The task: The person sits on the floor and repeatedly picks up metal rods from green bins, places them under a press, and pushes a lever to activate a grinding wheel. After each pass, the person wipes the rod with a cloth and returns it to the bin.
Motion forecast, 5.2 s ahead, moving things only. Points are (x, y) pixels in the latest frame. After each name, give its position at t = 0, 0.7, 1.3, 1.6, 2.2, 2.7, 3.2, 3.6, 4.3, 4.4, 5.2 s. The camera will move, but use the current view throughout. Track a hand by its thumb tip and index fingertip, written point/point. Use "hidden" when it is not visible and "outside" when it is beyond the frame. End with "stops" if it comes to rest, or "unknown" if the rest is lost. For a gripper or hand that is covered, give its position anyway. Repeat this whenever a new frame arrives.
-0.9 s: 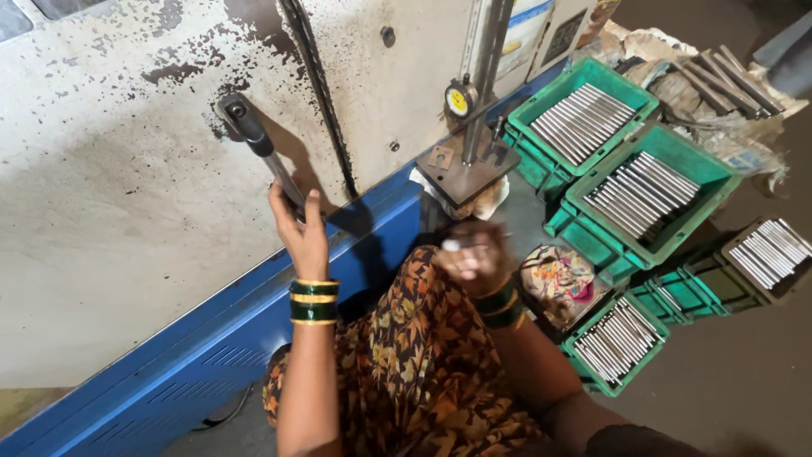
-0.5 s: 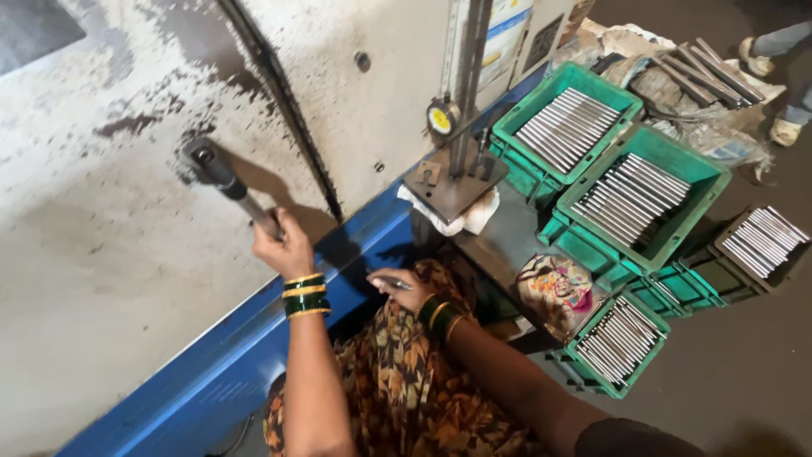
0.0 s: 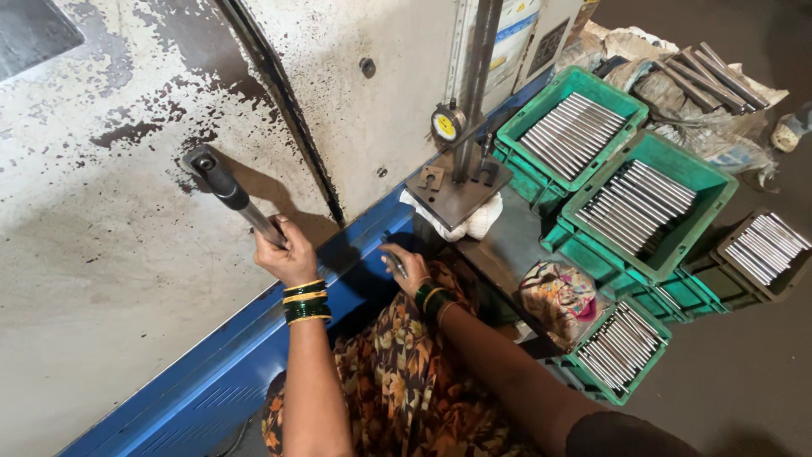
small steel rod: (397, 265) (402, 261) (413, 264) (405, 255) (409, 251) (401, 250) (392, 257) (389, 259) stops
right hand: (379, 257)/(377, 246) (383, 250)/(381, 250) (395, 253)/(390, 254) (377, 280)/(388, 245) (401, 255)/(403, 224) (391, 250)/(399, 258) (383, 260)/(394, 269) (380, 264)/(387, 266) stops

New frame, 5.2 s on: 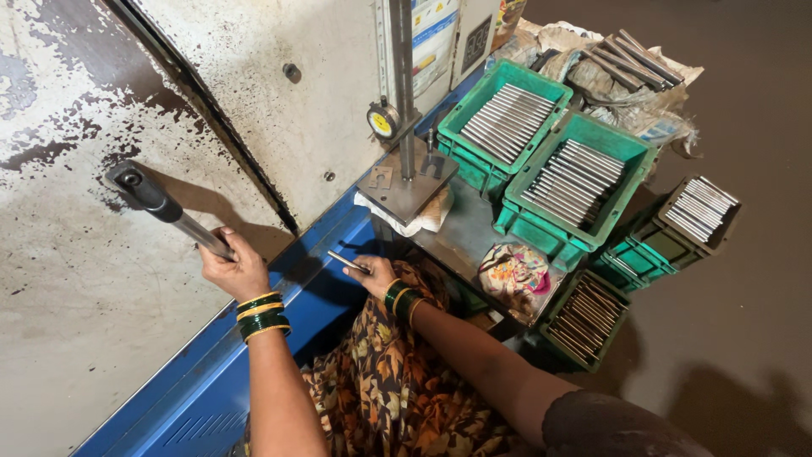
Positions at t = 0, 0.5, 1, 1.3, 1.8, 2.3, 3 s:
right hand: (342, 269)/(347, 269) (342, 269)/(346, 268) (342, 270)/(347, 270) (342, 270)/(347, 270) (343, 271)/(347, 270) (343, 270)/(347, 269) (348, 272)/(359, 287)

